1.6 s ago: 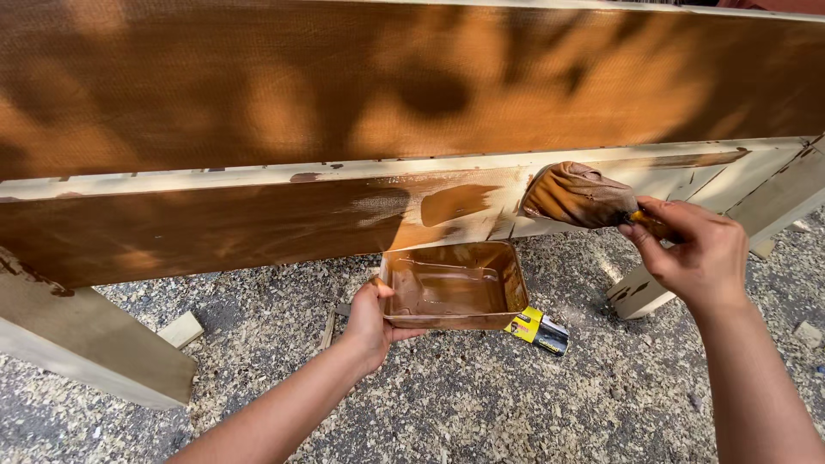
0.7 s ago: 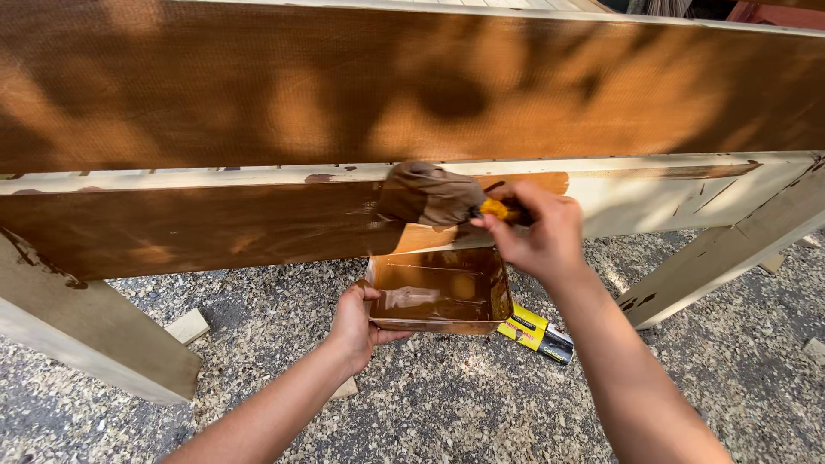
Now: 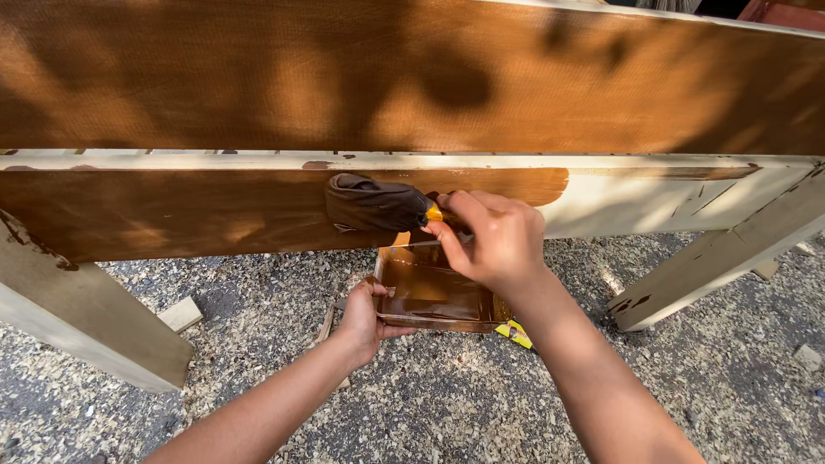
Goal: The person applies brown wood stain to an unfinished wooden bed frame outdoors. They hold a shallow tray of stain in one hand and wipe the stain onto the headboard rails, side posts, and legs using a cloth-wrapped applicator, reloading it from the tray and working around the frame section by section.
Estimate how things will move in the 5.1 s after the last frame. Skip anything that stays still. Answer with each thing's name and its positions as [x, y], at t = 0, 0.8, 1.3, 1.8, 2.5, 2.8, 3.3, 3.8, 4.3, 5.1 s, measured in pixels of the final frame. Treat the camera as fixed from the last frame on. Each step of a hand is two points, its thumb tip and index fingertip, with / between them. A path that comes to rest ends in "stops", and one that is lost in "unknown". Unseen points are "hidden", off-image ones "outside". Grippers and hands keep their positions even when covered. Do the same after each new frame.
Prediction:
rectangular plastic stain tray: [441, 289] [454, 284] [454, 284] [445, 283] [456, 283] [465, 283] [490, 284] [494, 286] [513, 283] [522, 288]
cloth-wrapped brush with yellow handle: [392, 208] [436, 230] [579, 229] [544, 234] [559, 233] [557, 230] [662, 222] [507, 202] [536, 198] [541, 227]
left hand: [379, 286]/[398, 287] [397, 284]/[414, 278] [394, 288]/[400, 269] [387, 292]/[393, 280] [400, 287]/[412, 277] [406, 286]/[421, 277] [433, 283]/[446, 275] [445, 291]/[457, 284] [465, 289]/[480, 284] [477, 294]/[489, 286]
right hand: [448, 227]/[461, 213] [486, 239]/[506, 224] [609, 236]/[623, 228] [573, 238]/[587, 236] [596, 241]/[611, 234] [586, 239]/[601, 229] [688, 248]/[699, 247] [549, 221]/[563, 215] [572, 222]/[583, 219] [584, 236]/[604, 222]

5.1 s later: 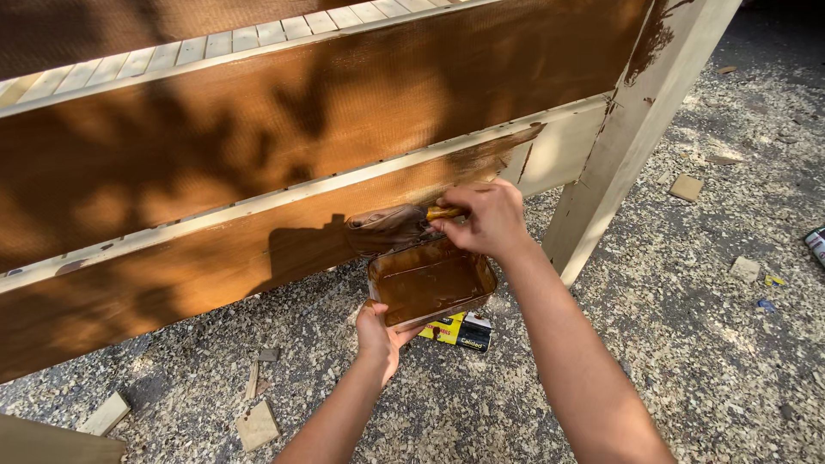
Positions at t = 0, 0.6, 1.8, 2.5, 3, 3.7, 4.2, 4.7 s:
rectangular plastic stain tray: [431, 284] [432, 288] [449, 278] [433, 272] [453, 268] [475, 261] [506, 255] [539, 251]
cloth-wrapped brush with yellow handle: [400, 226] [413, 237] [459, 261] [434, 223] [507, 203] [534, 228] [545, 243] [606, 208]
left hand: [384, 303]/[401, 291] [385, 311]/[395, 296] [404, 297]/[418, 288] [384, 290]/[399, 279] [402, 289]/[418, 282] [433, 282]/[439, 275] [460, 273]/[468, 268] [492, 258]/[502, 256]
right hand: [444, 220]/[456, 202] [450, 232]/[461, 218] [494, 252]/[504, 240] [470, 226]/[481, 214] [539, 207]/[553, 198] [562, 240]/[591, 224] [587, 260]/[596, 254] [612, 263]/[600, 263]

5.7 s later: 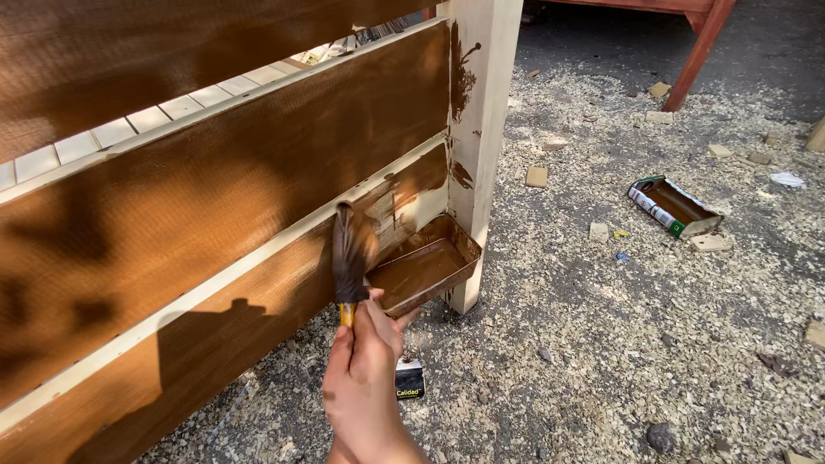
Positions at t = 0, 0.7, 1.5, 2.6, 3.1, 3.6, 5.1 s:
cloth-wrapped brush with yellow handle: [348, 264] [460, 231] [450, 232] [446, 222] [399, 269] [459, 219] [464, 218]
left hand: [366, 300]/[380, 298] [391, 289]/[400, 279] [399, 296]/[391, 280] [392, 287]/[389, 278] [388, 281]/[391, 277] [385, 286]/[389, 279] [380, 295]/[389, 288]
right hand: [357, 313]/[352, 294] [459, 267]/[445, 275] [449, 266]/[442, 277] [446, 252]/[433, 262] [405, 307]/[392, 318] [463, 253]/[453, 253] [448, 274]/[474, 243]

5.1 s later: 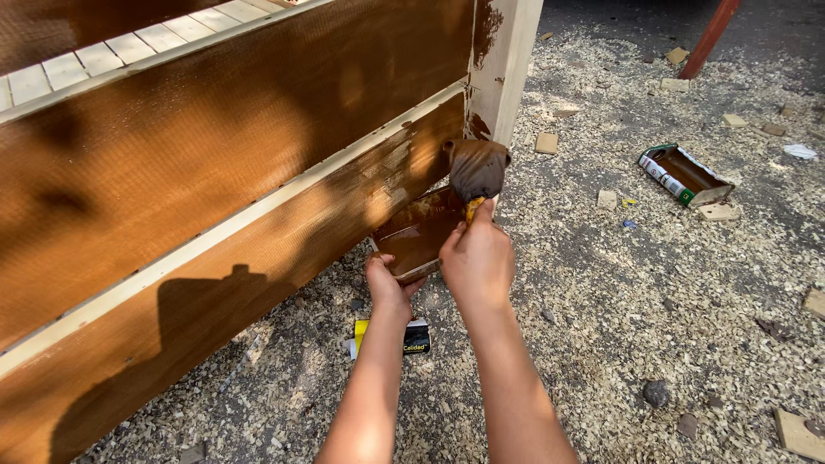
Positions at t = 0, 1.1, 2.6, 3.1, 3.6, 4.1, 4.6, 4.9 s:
rectangular plastic stain tray: [423, 235] [416, 232] [407, 262] [410, 243] [402, 243] [382, 255] [363, 269] [376, 259]
cloth-wrapped brush with yellow handle: [477, 175] [387, 197] [412, 257] [376, 237] [372, 236] [393, 207] [432, 184] [334, 251]
left hand: [388, 254]/[395, 248] [364, 257]/[375, 252] [376, 301]/[359, 280] [359, 259]/[377, 263] [351, 265]/[372, 266] [343, 277]/[359, 264] [318, 299]/[335, 281] [324, 287]/[342, 272]
right hand: [459, 230]/[486, 201] [386, 251]/[379, 237] [430, 267]/[405, 267] [385, 287]/[372, 293] [383, 285]/[368, 292] [392, 252]/[381, 262] [427, 229]/[414, 234] [337, 310]/[324, 305]

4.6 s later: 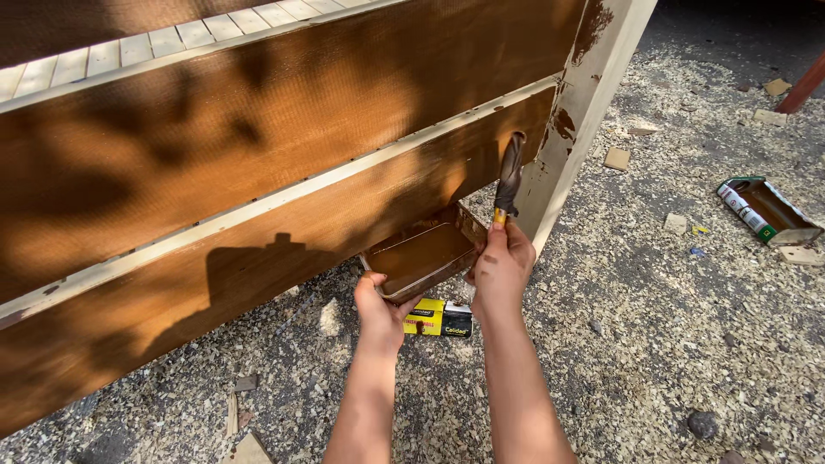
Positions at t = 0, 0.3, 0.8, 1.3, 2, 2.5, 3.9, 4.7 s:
rectangular plastic stain tray: [423, 254] [436, 246] [462, 243] [470, 240] [473, 245] [477, 246] [457, 246] [393, 267]
cloth-wrapped brush with yellow handle: [509, 180] [409, 228] [547, 166] [540, 153] [469, 225] [533, 187] [558, 152] [282, 261]
left hand: [379, 273]/[394, 261] [384, 264]/[401, 254] [423, 261]/[427, 252] [431, 258]/[429, 244] [423, 259]/[433, 254] [447, 263]/[442, 251] [414, 264]/[423, 256] [349, 288]/[364, 277]
right hand: [497, 222]/[483, 226] [404, 283]/[392, 276] [542, 200]/[529, 203] [533, 187]/[519, 194] [468, 287]/[458, 296] [533, 222]/[529, 226] [557, 196]/[544, 199] [307, 333]/[293, 334]

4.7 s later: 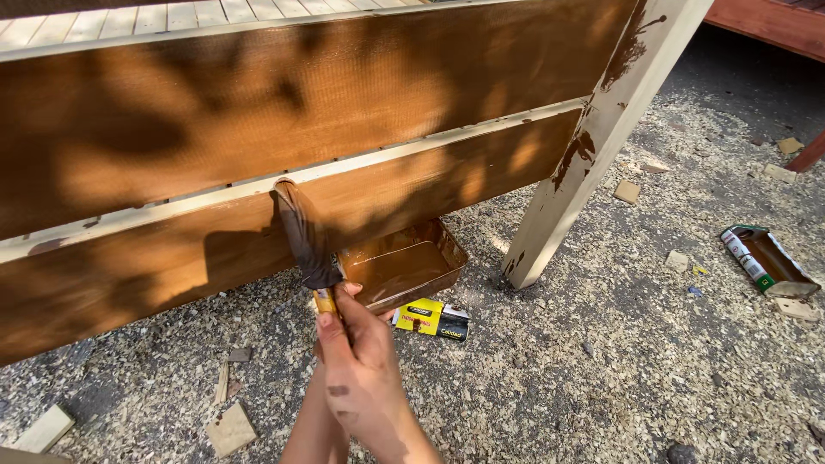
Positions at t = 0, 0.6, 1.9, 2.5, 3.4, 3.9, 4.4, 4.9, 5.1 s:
rectangular plastic stain tray: [402, 267] [406, 269] [420, 263] [436, 264] [472, 250] [470, 244] [394, 267] [328, 285] [315, 278]
cloth-wrapped brush with yellow handle: [307, 244] [405, 274] [416, 245] [438, 218] [567, 182] [486, 194] [311, 245] [171, 265] [225, 237]
left hand: [358, 281]/[373, 273] [362, 300]/[359, 276] [374, 284]/[390, 274] [379, 282]/[393, 276] [427, 263]/[437, 255] [421, 257]/[431, 249] [344, 295]/[354, 284] [273, 311]/[300, 296] [265, 314]/[285, 297]
right hand: [321, 315]/[306, 315] [426, 293]/[398, 291] [412, 307]/[399, 304] [421, 264]/[411, 272] [558, 215]/[545, 215] [469, 237]/[457, 252] [272, 309]/[277, 291] [281, 289]/[228, 246] [310, 232]/[251, 215]

